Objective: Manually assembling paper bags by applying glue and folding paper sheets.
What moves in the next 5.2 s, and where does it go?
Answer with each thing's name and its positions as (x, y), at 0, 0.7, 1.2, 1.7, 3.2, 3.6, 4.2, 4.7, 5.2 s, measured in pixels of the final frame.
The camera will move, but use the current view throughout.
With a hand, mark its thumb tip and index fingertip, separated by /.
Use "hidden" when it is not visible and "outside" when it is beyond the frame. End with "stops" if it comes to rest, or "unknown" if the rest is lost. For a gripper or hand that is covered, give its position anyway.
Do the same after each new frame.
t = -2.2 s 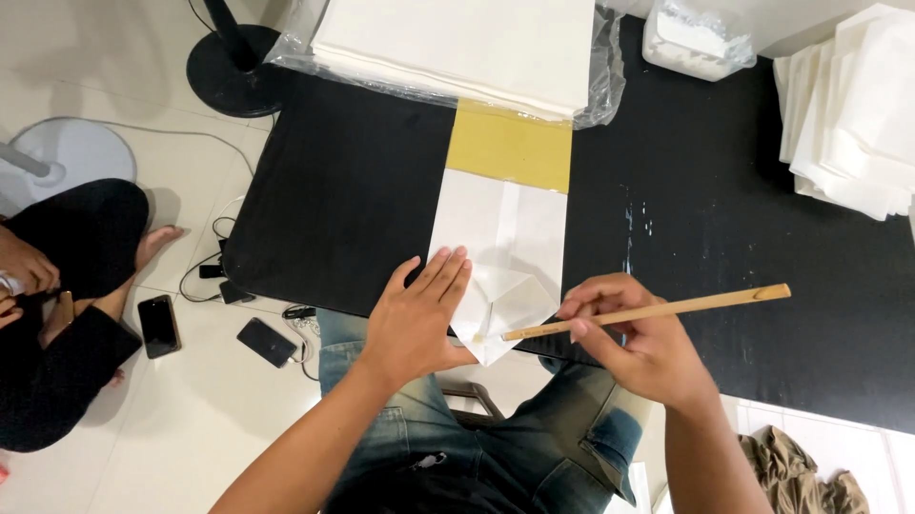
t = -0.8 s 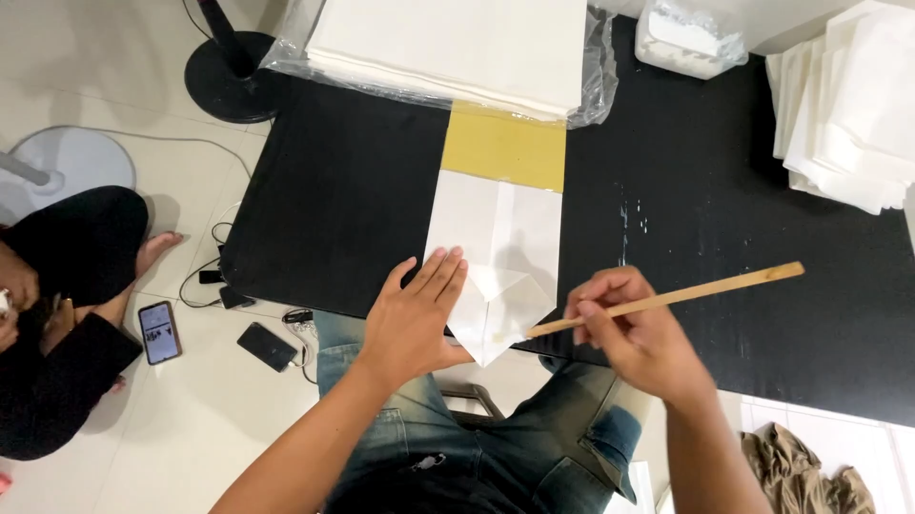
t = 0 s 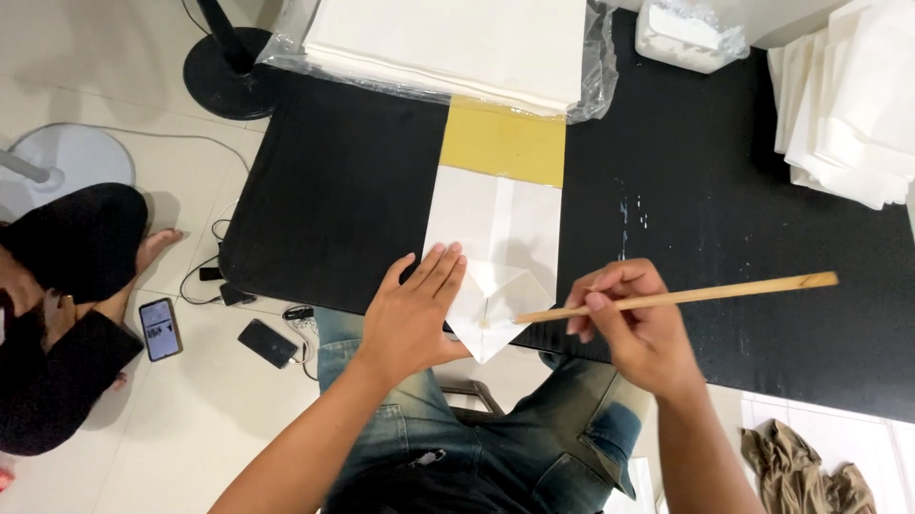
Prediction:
wooden glue brush: (662, 298) (626, 298) (639, 295) (673, 303) (641, 321) (636, 321) (672, 326) (665, 332) (654, 335)
right hand: (593, 296)/(596, 285) (568, 297)/(570, 286) (576, 294)/(579, 280) (609, 303)/(613, 292) (574, 322)/(577, 311) (566, 325)/(577, 311) (589, 333)/(597, 323) (585, 337)/(593, 325) (571, 343)/(580, 333)

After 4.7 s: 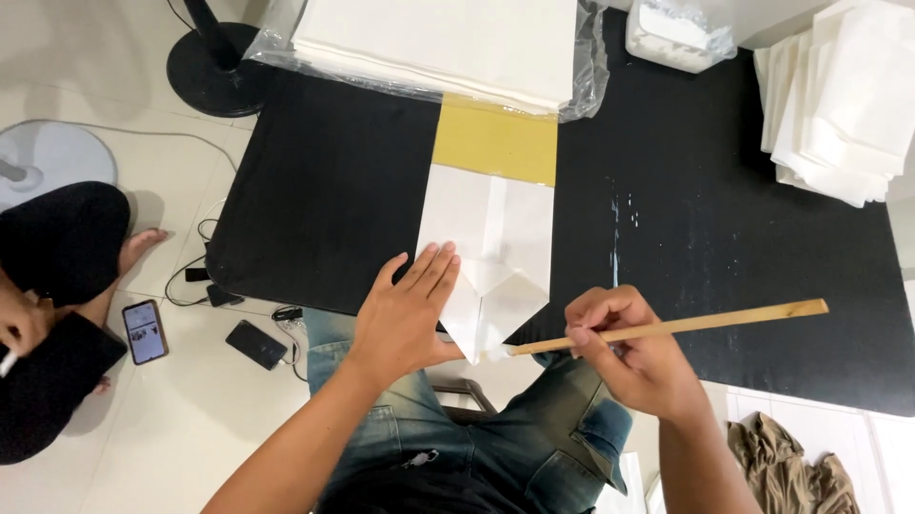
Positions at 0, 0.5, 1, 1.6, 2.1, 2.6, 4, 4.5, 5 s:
wooden glue brush: (658, 330) (647, 333) (806, 197) (716, 52) (708, 45) (705, 54) stops
folded white paper bag: (485, 257) (485, 256) (489, 254) (487, 251) (487, 247) (490, 244) (481, 271) (478, 286) (477, 305)
yellow cardboard template: (496, 140) (496, 140) (496, 140) (496, 140) (496, 140) (496, 140) (494, 152) (493, 172) (491, 185)
left hand: (477, 341)/(459, 261) (480, 343)/(459, 262) (471, 333)/(459, 260) (486, 312)/(467, 246) (490, 296)/(477, 262) (489, 293)/(479, 276) (466, 357)/(462, 328) (493, 351)/(481, 290) (509, 377)/(496, 295)
right hand: (578, 336)/(587, 323) (564, 342)/(574, 332) (762, 167)/(779, 182) (708, 42)/(707, 41) (687, 42)/(712, 31) (647, 140)/(664, 128) (475, 384)/(482, 326) (522, 270)/(531, 227) (500, 146)/(531, 122)

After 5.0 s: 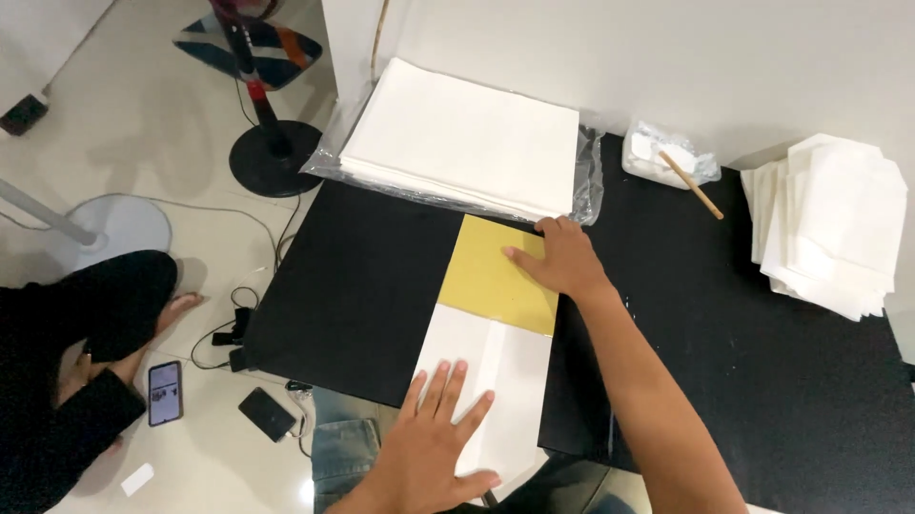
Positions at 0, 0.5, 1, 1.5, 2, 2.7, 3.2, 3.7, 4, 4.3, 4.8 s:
folded white paper bag: (479, 397) (487, 394) (463, 429) (469, 432) (444, 452) (472, 483) (470, 494) (462, 496) (481, 419) (469, 409) (472, 404)
yellow cardboard template: (500, 278) (511, 270) (492, 335) (484, 343) (473, 367) (516, 364) (511, 387) (517, 399) (537, 332) (528, 324) (531, 324)
left hand: (507, 472)/(496, 390) (510, 464)/(501, 382) (450, 444)/(458, 473) (464, 428)/(463, 417) (464, 421)/(444, 407) (433, 389)/(443, 387) (474, 385)/(464, 374) (492, 390)/(481, 373) (471, 430)/(470, 416) (467, 422)/(466, 429) (468, 418)/(470, 429)
right hand: (507, 251)/(537, 229) (544, 255)/(560, 237) (500, 425)/(492, 380) (485, 349)/(519, 283) (481, 375)/(520, 296) (512, 448)/(516, 402) (549, 384)/(564, 371) (558, 320)/(579, 347) (585, 248)/(610, 291) (574, 246)/(596, 287) (581, 244)/(598, 287)

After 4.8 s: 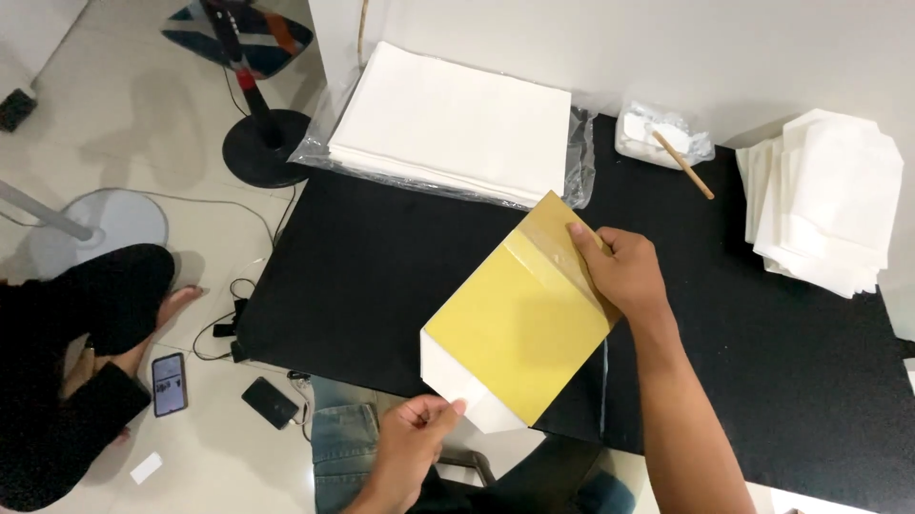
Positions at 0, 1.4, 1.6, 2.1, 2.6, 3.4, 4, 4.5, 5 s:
folded white paper bag: (466, 387) (468, 399) (473, 427) (489, 431) (489, 427) (425, 432) (704, 280) (878, 161) (868, 165)
yellow cardboard template: (523, 307) (526, 301) (510, 317) (497, 319) (500, 301) (505, 295) (510, 276) (505, 289) (500, 298)
left hand: (462, 401)/(464, 411) (435, 406)/(441, 409) (436, 402)/(441, 410) (454, 423)/(454, 427) (450, 434)/(453, 439) (382, 460)/(363, 438) (429, 337)/(445, 324) unknown
right hand: (572, 226)/(589, 269) (562, 214)/(590, 254) (531, 234)/(558, 257) (479, 322)/(502, 276) (472, 290)/(494, 246) (506, 293)/(494, 269) (768, 306)/(775, 308) (881, 198)/(868, 210) (843, 241)/(847, 243)

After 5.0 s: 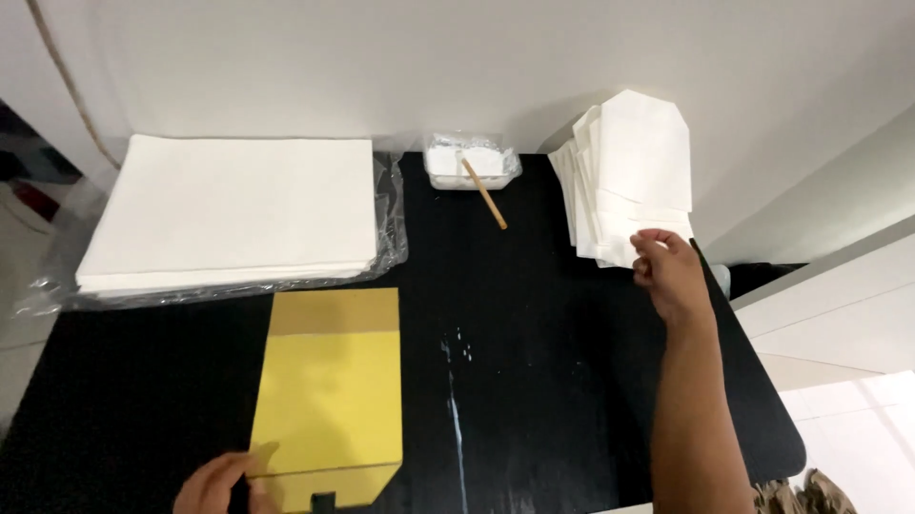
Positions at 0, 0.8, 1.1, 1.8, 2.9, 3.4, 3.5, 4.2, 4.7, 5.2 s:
yellow cardboard template: (329, 395) (296, 504) (306, 477) (307, 405) (302, 394) (302, 394) (302, 394) (302, 394) (303, 405) (289, 406)
flat white paper sheet: (236, 201) (236, 201) (236, 201) (236, 201) (236, 201) (207, 206) (188, 223) (174, 502) outside (203, 509)
left hand: (258, 484)/(252, 452) outside/(163, 501) (303, 470)/(275, 404) (302, 387)/(283, 338) (248, 332)/(243, 302) (236, 325)/(214, 318) (231, 330)/(189, 299) outside outside outside/(210, 485)
right hand: (635, 237)/(640, 237) outside/(420, 456) (322, 451)/(376, 383) (311, 378)/(358, 325) (342, 262)/(336, 246) (333, 263)/(323, 259) (323, 281)/(311, 275) outside/(360, 474) (357, 474)/(363, 442) (328, 477)/(330, 462)

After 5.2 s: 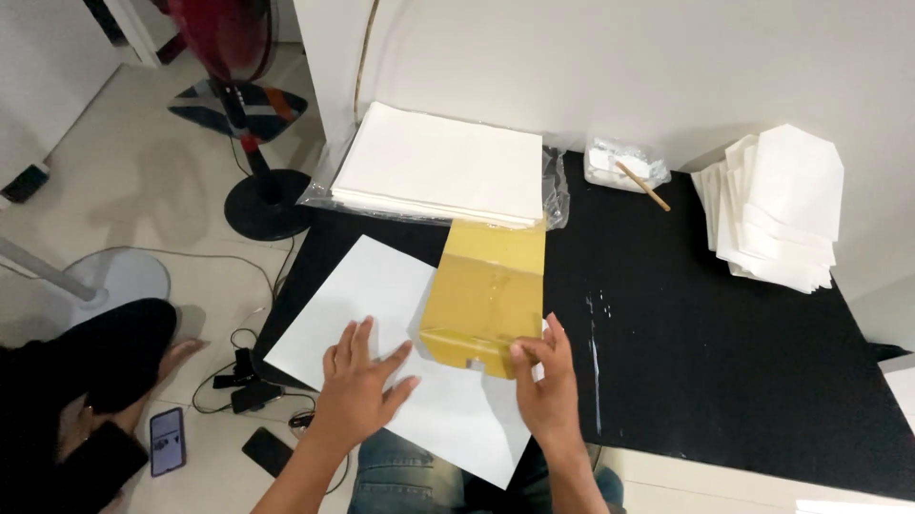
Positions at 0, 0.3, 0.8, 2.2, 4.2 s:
flat white paper sheet: (405, 360) (436, 351) (446, 348) (461, 335) (473, 339)
left hand: (415, 381)/(409, 346) (417, 376)/(407, 342) (427, 377)/(397, 337) (435, 374)/(425, 325) (396, 333)/(349, 310)
right hand: (514, 350)/(509, 345) (503, 363)/(497, 362) (503, 367)/(499, 364) (506, 363)/(500, 357) (609, 509)/(606, 500)

